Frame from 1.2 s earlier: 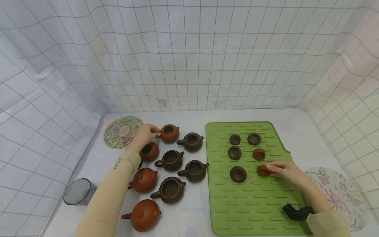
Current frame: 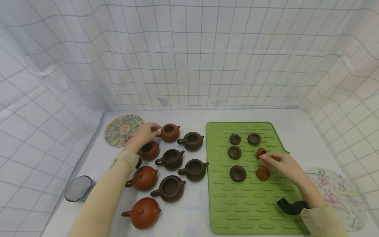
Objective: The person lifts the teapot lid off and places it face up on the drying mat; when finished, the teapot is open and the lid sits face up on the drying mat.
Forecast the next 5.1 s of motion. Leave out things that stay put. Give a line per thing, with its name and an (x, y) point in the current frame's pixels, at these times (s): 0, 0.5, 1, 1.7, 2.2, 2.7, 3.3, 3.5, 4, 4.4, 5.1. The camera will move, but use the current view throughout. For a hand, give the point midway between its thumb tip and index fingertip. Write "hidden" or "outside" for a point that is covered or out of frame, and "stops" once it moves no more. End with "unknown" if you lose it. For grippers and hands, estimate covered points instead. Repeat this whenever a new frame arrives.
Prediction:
medium red clay teapot lid: (143, 175) (143, 175) (143, 175) (142, 175) (142, 176) (140, 175) (175, 170) (194, 174) (229, 182) (239, 197) (242, 198)
left hand: (155, 130) (144, 143) (127, 170) (127, 178) stops
right hand: (255, 157) (215, 154) (163, 163) (132, 174) (133, 175) (134, 172) (170, 165) (186, 167) (222, 176) (231, 190) (235, 189)

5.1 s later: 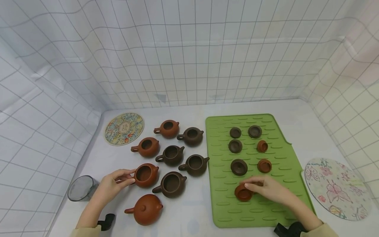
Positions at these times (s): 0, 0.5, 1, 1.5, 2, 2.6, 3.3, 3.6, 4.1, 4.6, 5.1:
large red clay teapot lid: (146, 208) (146, 208) (146, 208) (146, 208) (146, 208) (145, 208) (182, 190) (223, 178) (260, 172) (274, 183) (274, 187)
left hand: (129, 176) (128, 174) (126, 189) (129, 207) stops
right hand: (237, 184) (231, 177) (186, 180) (145, 199) (135, 208) (135, 207) (175, 183) (215, 170) (256, 164) (265, 178) (262, 181)

